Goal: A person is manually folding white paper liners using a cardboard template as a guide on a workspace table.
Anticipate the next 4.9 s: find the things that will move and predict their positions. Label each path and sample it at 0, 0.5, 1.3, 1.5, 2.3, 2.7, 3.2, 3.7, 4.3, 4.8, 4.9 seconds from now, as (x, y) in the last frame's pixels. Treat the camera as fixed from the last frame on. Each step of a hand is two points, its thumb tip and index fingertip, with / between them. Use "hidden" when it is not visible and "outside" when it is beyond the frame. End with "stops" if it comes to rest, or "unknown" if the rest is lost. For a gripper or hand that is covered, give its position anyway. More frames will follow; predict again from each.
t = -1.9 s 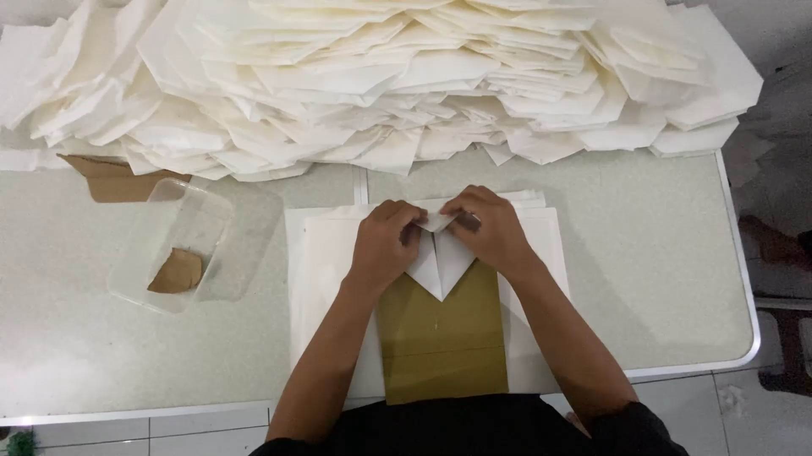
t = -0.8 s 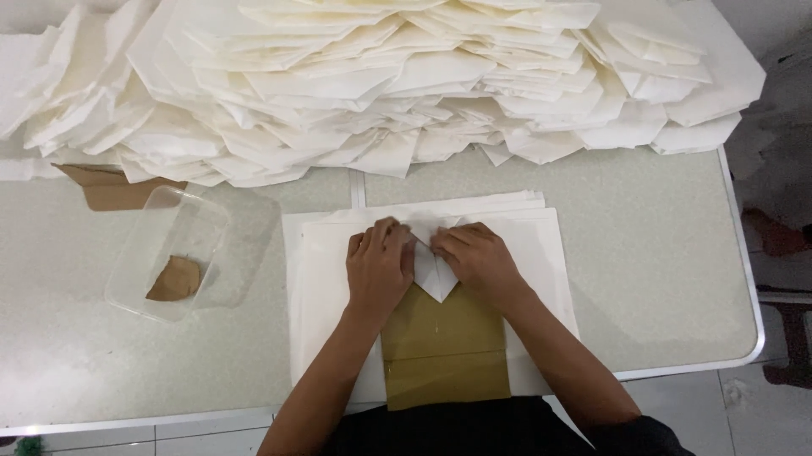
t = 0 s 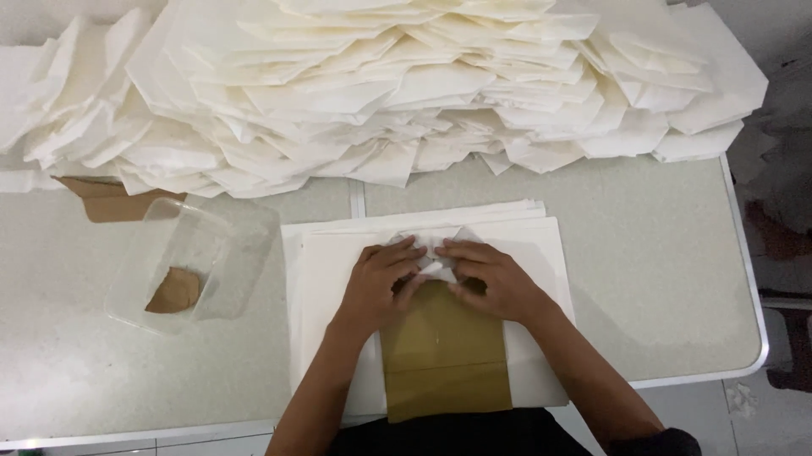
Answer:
olive-brown hinged cardboard template: (444, 342) (444, 342) (444, 342) (444, 342) (444, 342) (443, 347) (440, 350) (440, 349) (438, 341) (454, 285) (447, 248)
folded white paper liner: (435, 257) (435, 254) (429, 236) (430, 234) (433, 237) (436, 247) (434, 257) (431, 254) (426, 247) (415, 208) (385, 194)
left hand: (426, 277)/(419, 279) (424, 257)/(422, 253) (405, 251)/(418, 229) (413, 260)/(418, 219) (426, 243)/(423, 236) (431, 233)/(421, 228) (424, 243)/(422, 252) (408, 245)/(405, 250) (404, 234)/(397, 225) (397, 214)/(403, 209) (364, 203)/(371, 203)
right hand: (447, 286)/(462, 284) (446, 263)/(442, 245) (443, 235)/(446, 228) (444, 236)/(443, 221) (442, 236)/(441, 228) (443, 226)/(441, 232) (446, 230)/(444, 252) (456, 233)/(463, 242) (452, 224)/(455, 219) (476, 190)/(482, 168) (492, 193)/(508, 173)

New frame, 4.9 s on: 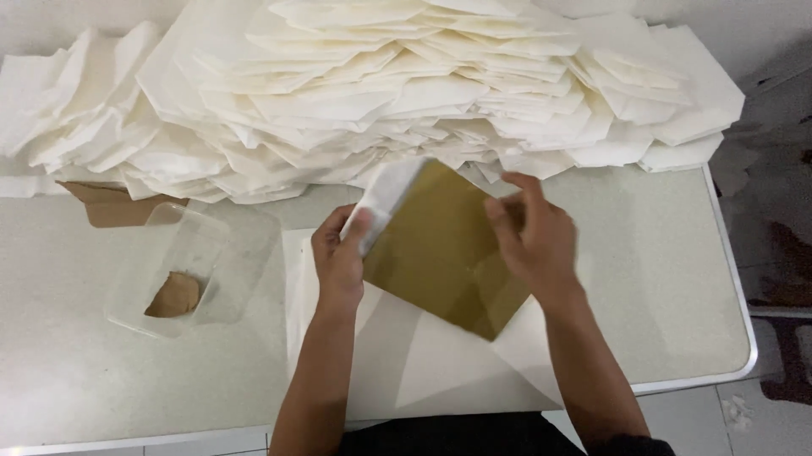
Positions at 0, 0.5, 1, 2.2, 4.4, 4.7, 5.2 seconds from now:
olive-brown hinged cardboard template: (447, 251) (459, 251) (505, 274) (511, 293) (511, 293) (454, 272) (460, 277)
folded white paper liner: (387, 200) (362, 244) (289, 227) (428, 297) hidden hidden hidden
left hand: (367, 208)/(373, 208) (351, 246)/(353, 254) (211, 258)/(208, 253) (396, 231)/(392, 248) (398, 159)/(382, 128) (404, 281)/(394, 233) (411, 277)/(402, 253)
right hand: (489, 198)/(505, 180) (539, 202)/(524, 221) (580, 220)/(573, 231) (473, 224)/(469, 232) (483, 109)/(504, 76) (488, 232)/(502, 204) (491, 242)/(513, 211)

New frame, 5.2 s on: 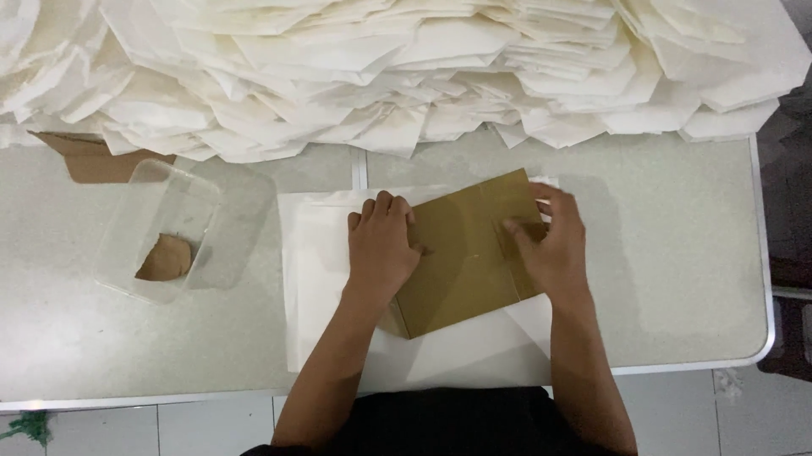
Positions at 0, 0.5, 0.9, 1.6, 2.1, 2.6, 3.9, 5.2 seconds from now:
olive-brown hinged cardboard template: (469, 255) (509, 279) (507, 277) (493, 271) (495, 272) (484, 260) (439, 250) (453, 220)
white paper sheet: (441, 342) (441, 342) (441, 342) (411, 286) (408, 292) (390, 278) (368, 302) (377, 280)
left hand: (417, 250)/(407, 224) (385, 230)/(375, 203) (421, 227)/(402, 197) (434, 225)/(413, 204) (428, 214)/(414, 208) (431, 185)/(431, 175) (369, 241)/(364, 247) (360, 237)/(314, 204)
right hand: (507, 218)/(533, 184) (560, 140)/(559, 142) (557, 140)/(547, 150) (524, 139)/(513, 154) (521, 142)/(512, 154) (475, 141)/(478, 141) (511, 232)/(516, 215) (517, 152)/(512, 144)

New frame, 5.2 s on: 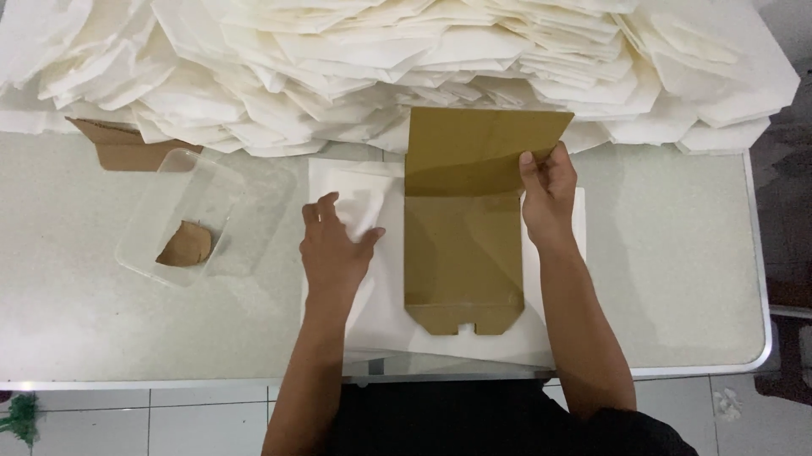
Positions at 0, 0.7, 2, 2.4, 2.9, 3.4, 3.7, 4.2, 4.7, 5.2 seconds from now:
olive-brown hinged cardboard template: (467, 215) (461, 212) (470, 203) (468, 202) (465, 208) (474, 214) (478, 208) (481, 181) (484, 169) (478, 150)
white paper sheet: (391, 272) (381, 280) (383, 274) (382, 275) (380, 281) (382, 286) (418, 278) (441, 281) stops
left hand: (377, 231)/(334, 198) (353, 253)/(320, 221) (358, 287)/(326, 251) (350, 290)/(319, 251) (351, 296)/(321, 263) (386, 274)/(371, 280) (439, 269)/(431, 269) (475, 273)/(463, 275) (450, 278)/(466, 253) (437, 254)/(455, 232)
right hand: (528, 155)/(524, 147) (516, 152)/(513, 144) (524, 147)/(521, 135) (519, 143)/(515, 128) (516, 148)/(514, 135) (510, 151)/(515, 139) (510, 149)/(513, 135) (508, 148)/(514, 133) (504, 145)/(512, 136) (512, 169)/(523, 156)

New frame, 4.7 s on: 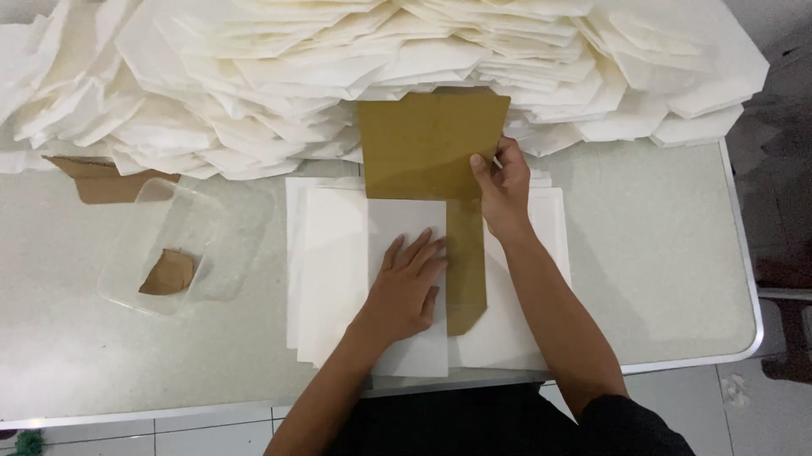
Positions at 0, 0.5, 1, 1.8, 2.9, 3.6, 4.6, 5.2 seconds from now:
olive-brown hinged cardboard template: (434, 184) (422, 167) stops
left hand: (433, 287)/(447, 261) (418, 263)/(435, 240) (421, 262)/(435, 239) (412, 221)/(410, 201) (418, 204)/(390, 177) (417, 198)/(393, 178) (405, 249)/(411, 221) (399, 205)/(361, 168)
right hand: (475, 152)/(483, 142) (485, 174)/(497, 161) (511, 216)/(518, 206) (508, 217)/(524, 193) (471, 227)/(488, 187) (448, 222)/(443, 218) (438, 247)/(430, 226) (424, 267)/(425, 228)

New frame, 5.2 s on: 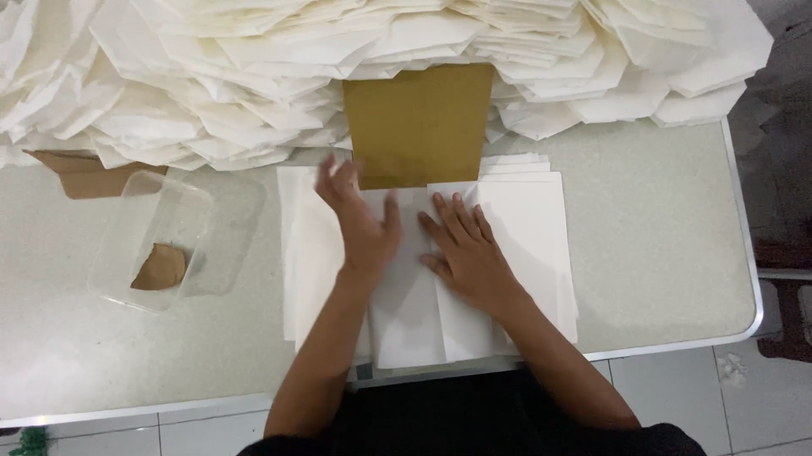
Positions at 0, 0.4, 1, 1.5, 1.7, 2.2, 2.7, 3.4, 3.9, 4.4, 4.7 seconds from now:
olive-brown hinged cardboard template: (417, 130) (426, 147) (425, 151) (414, 130) stops
left hand: (393, 192)/(353, 154) (396, 153)/(373, 142) (397, 156)/(370, 157) (435, 210)/(437, 202) (446, 235)/(460, 204) (445, 234)/(454, 204) (446, 233)/(453, 202) (446, 235)/(454, 204) (467, 281)/(466, 236) (414, 272)/(418, 255) (353, 200)/(340, 201)
right hand: (420, 256)/(420, 216) (418, 260)/(424, 211) (412, 265)/(419, 213) (416, 264)/(422, 221) (455, 253)/(454, 219) (469, 177)/(489, 163) (472, 241)/(496, 206) (484, 333)/(503, 287) (471, 324)/(487, 258) (418, 231)/(412, 212) (415, 226)/(412, 212)

